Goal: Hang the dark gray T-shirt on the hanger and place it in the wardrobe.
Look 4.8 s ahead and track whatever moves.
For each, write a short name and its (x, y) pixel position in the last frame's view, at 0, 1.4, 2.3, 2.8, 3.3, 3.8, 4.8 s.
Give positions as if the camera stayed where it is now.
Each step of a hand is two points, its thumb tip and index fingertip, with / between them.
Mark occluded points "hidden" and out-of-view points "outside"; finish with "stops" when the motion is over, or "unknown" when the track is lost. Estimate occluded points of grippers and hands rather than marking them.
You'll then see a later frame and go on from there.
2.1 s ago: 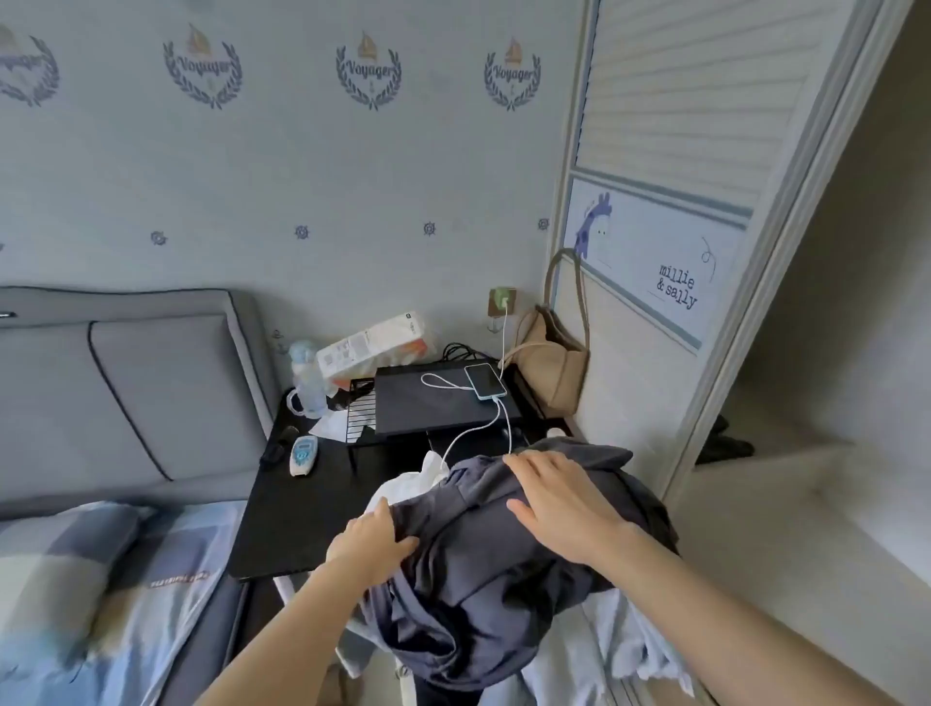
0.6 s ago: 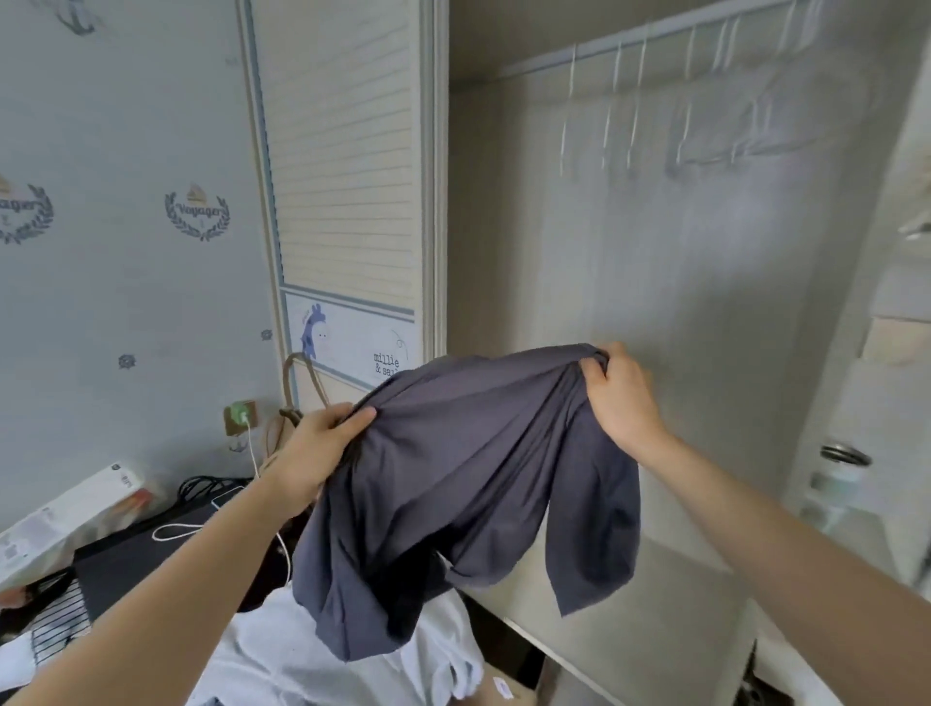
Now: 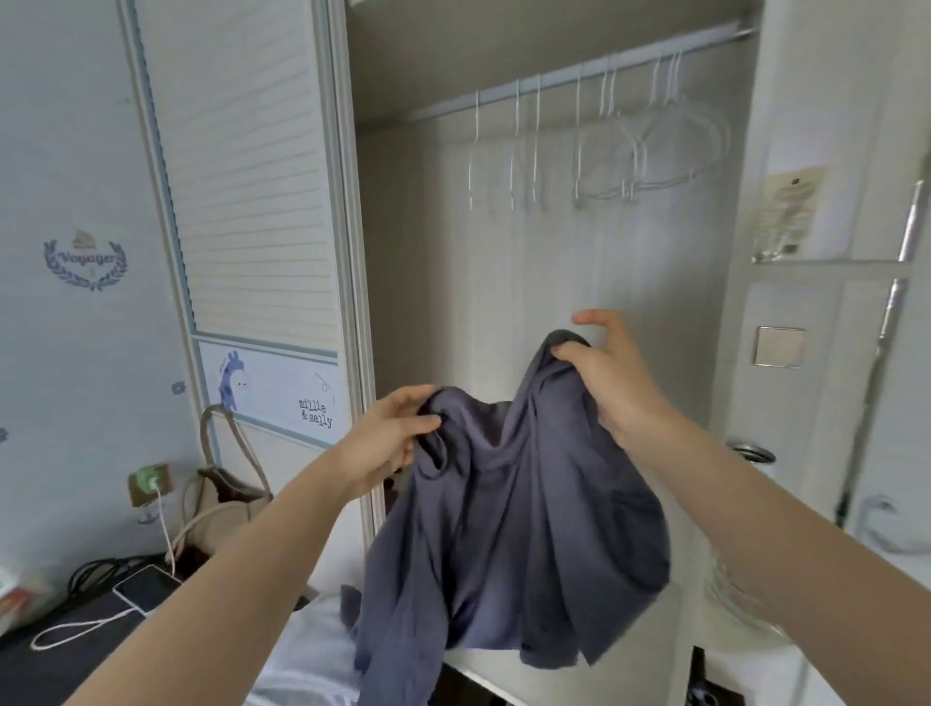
dark gray T-shirt: (509, 524) (487, 550) (523, 567) (497, 516) (502, 449) (508, 411) (519, 316)
left hand: (440, 423)/(444, 394) (405, 406)/(412, 420) (420, 554)/(416, 567) (413, 434)/(420, 435) (427, 415)/(432, 414) (471, 316)/(482, 319) (520, 228)/(514, 237)
right hand: (556, 347)/(569, 321) (468, 373)/(470, 404) (543, 398)/(523, 371) (541, 384)/(549, 389) (539, 332)/(541, 325) (593, 337)/(600, 335) (695, 109)/(695, 113)

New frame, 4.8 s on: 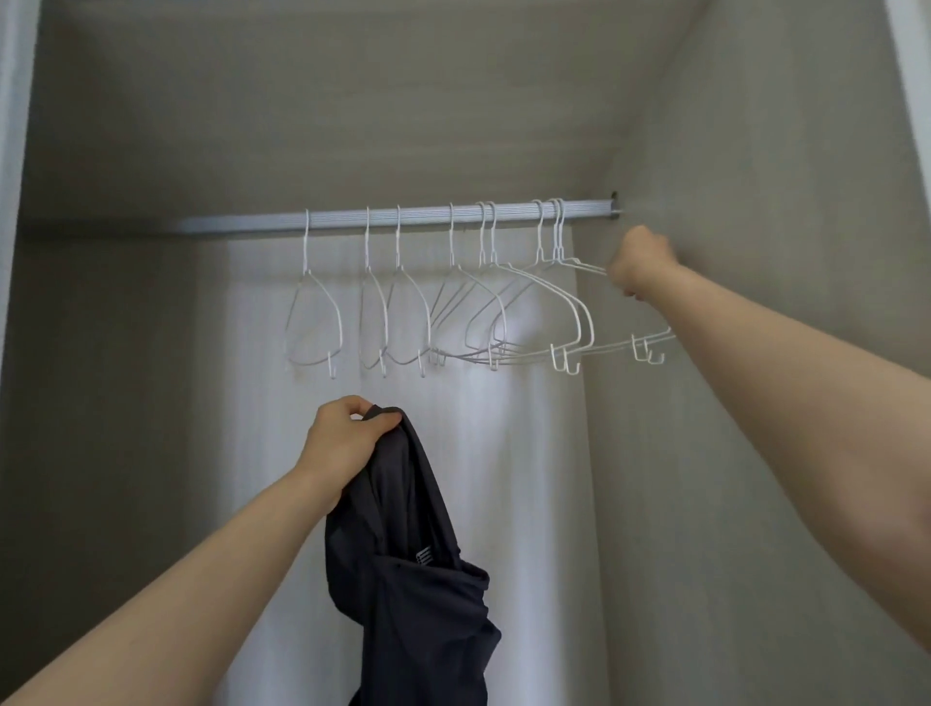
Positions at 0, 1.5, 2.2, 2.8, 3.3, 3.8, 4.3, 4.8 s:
dark gray T-shirt: (412, 582) outside outside outside outside outside outside outside
white wire hanger: (611, 306) (642, 688) outside outside outside (460, 692) outside outside
left hand: (398, 410)/(388, 425) (325, 648)/(310, 668) outside (372, 615)/(400, 609) (392, 625)/(382, 616) (391, 605)/(377, 620) (276, 679)/outside outside
right hand: (625, 269)/(621, 274) (652, 640)/(649, 660) outside outside outside outside outside outside

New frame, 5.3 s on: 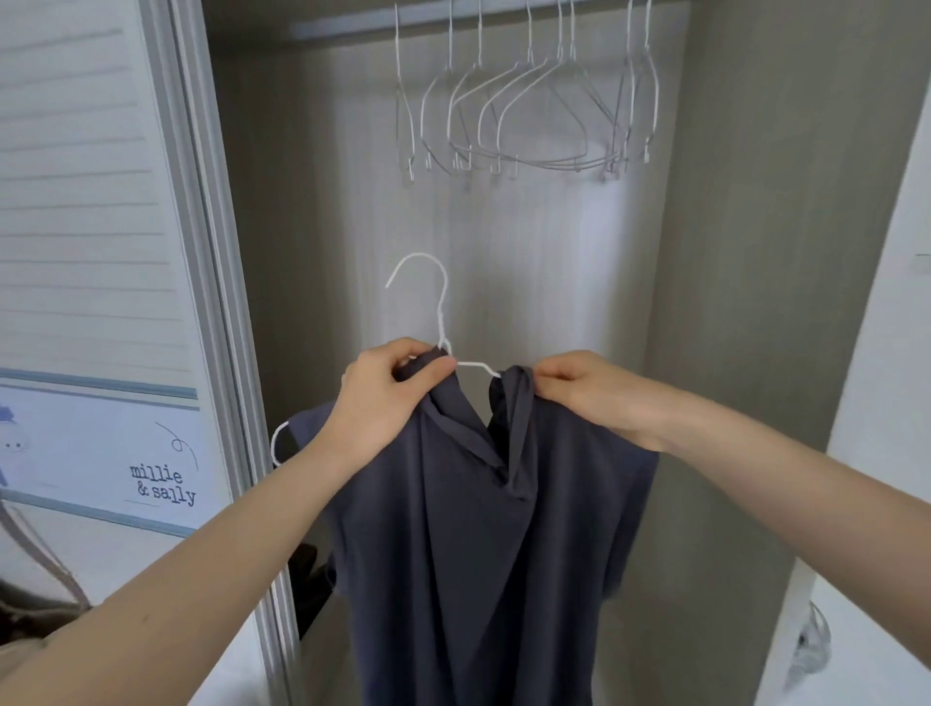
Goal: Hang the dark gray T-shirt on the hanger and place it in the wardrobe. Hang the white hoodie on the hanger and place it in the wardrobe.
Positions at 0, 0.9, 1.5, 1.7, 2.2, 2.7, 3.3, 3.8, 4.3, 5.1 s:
dark gray T-shirt: (473, 539) (478, 514) (633, 487) (696, 481) (667, 332) (663, 211) (639, 263) (720, 254) stops
white wire hanger: (454, 386) (464, 329) (660, 266) (717, 228) (744, 18) outside (690, 34) (702, 18) stops
left hand: (452, 354)/(448, 363) (377, 336)/(375, 349) (554, 331)/(568, 318) (670, 332)/(677, 294) (645, 300)/(652, 283) (648, 218)/(654, 197) (634, 275)/(636, 245) (517, 365)/(529, 356) (236, 667)/(252, 640) outside
right hand: (524, 383)/(517, 409) (604, 373)/(585, 385) (770, 299)/(716, 302) (763, 259)/(724, 249) (730, 53)/(703, 55) (699, 23)/(711, 13) (696, 118)/(706, 58) (564, 306)/(570, 241) (321, 630)/(304, 589) outside

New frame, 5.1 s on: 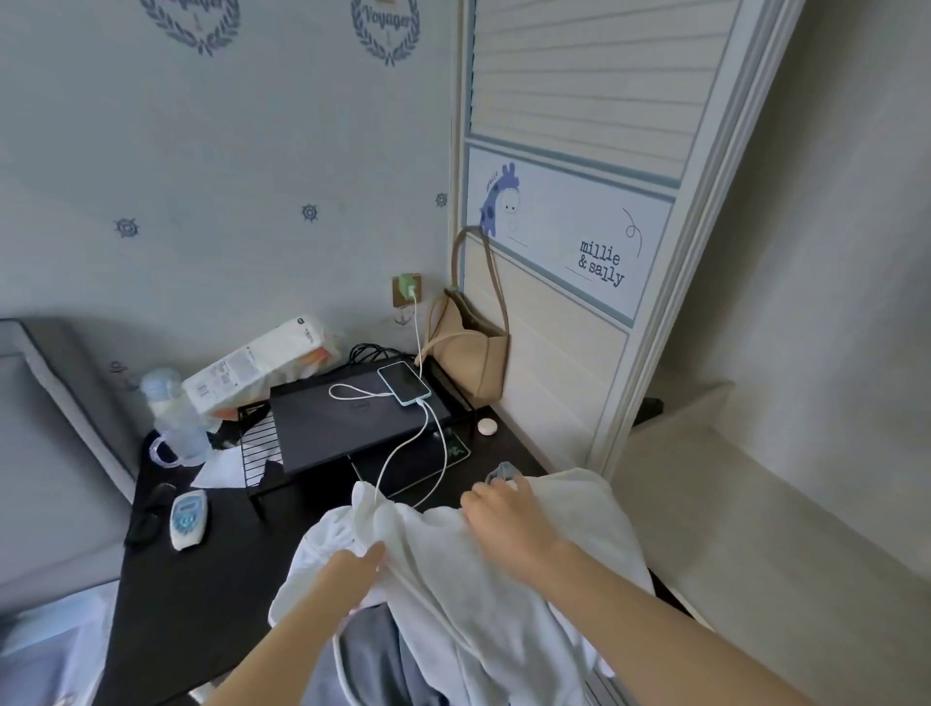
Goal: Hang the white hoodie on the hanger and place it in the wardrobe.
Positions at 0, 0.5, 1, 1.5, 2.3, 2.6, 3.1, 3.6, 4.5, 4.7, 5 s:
white hoodie with blue letters: (473, 590) (478, 558) (581, 554) (713, 573) outside outside outside outside outside outside outside
left hand: (378, 540)/(372, 582) (375, 444)/(376, 456) (650, 357)/(640, 376) (809, 471)/(810, 490) (856, 442)/(849, 446) outside/(909, 204) outside (928, 365)/outside outside outside outside
right hand: (497, 562)/(486, 541) (550, 458)/(535, 465) (672, 360)/(647, 421) (806, 394)/(786, 395) outside outside outside outside outside outside outside

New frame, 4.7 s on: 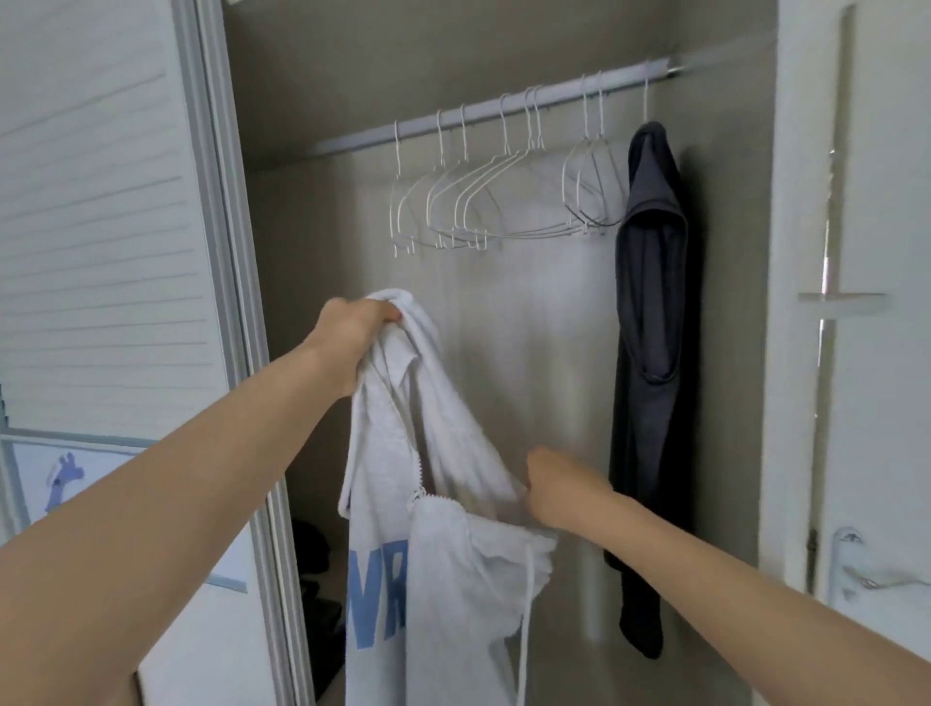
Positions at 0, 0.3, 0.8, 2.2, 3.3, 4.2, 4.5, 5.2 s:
white hoodie with blue letters: (436, 524) (410, 469) (438, 446) (482, 363) (475, 464) (495, 571) (500, 520) (396, 506)
white wire hanger: (596, 186) (596, 186) (596, 186) (579, 179) (608, 296) (569, 488) (540, 418) (522, 359)
left hand: (399, 312)/(389, 314) (406, 293)/(410, 296) (420, 393)/(410, 380) (472, 275)/(467, 284) (464, 340)/(469, 348) (471, 382)/(483, 395) (495, 296)/(503, 261) (439, 265)/(415, 298)
right hand: (528, 494)/(533, 497) (424, 444)/(451, 440) (532, 329)/(526, 344) (569, 139)/(568, 157) (564, 264)/(574, 269) (622, 472)/(635, 495) (599, 450)/(612, 480) (532, 455)/(531, 445)

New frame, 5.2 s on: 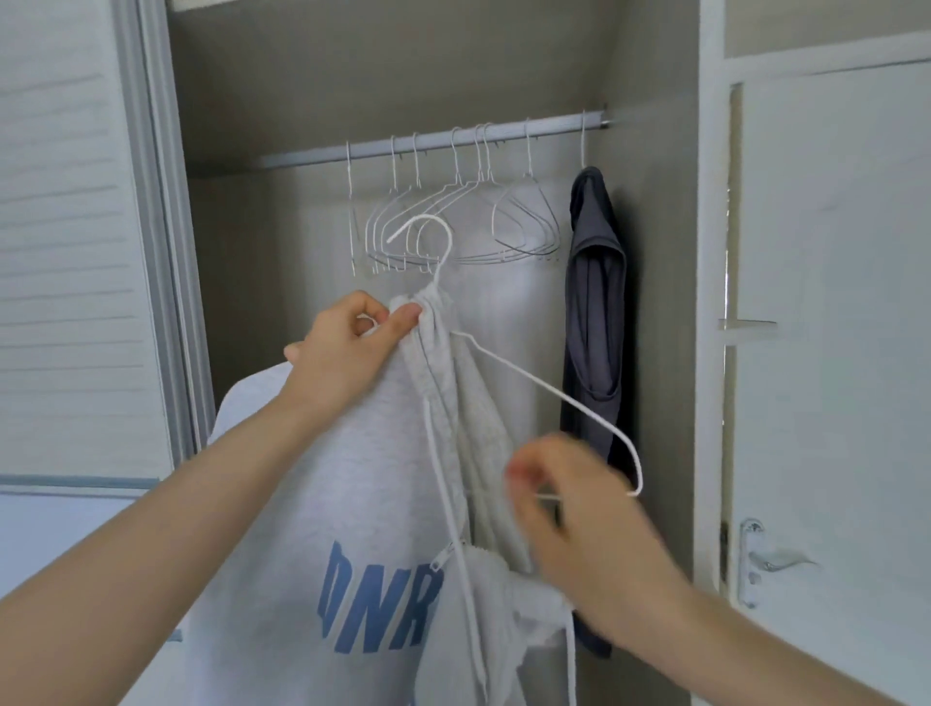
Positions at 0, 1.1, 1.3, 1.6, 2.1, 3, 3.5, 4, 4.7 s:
white hoodie with blue letters: (371, 539) (445, 596) (431, 593) (424, 573) (432, 561) (441, 548) (530, 482) (517, 403) (530, 314)
white wire hanger: (487, 386) (379, 410) (376, 407) (414, 399) (438, 374) (442, 364) (515, 292) (527, 174) (540, 131)
left hand: (412, 297)/(386, 328) (341, 397)/(318, 435) (326, 388)/(306, 426) (375, 386)/(351, 416) (324, 376)/(322, 359) (374, 362)/(374, 352) (488, 331)/(493, 311) (532, 372)/(479, 262) (506, 305)/(512, 270)
right hand: (510, 480)/(508, 470) (444, 401)/(477, 356) (487, 408)/(536, 423) (482, 403)/(485, 431) (504, 379)/(497, 375) (517, 400)/(513, 426) (542, 300)/(538, 311) (510, 226)/(529, 216) (531, 155)/(533, 156)

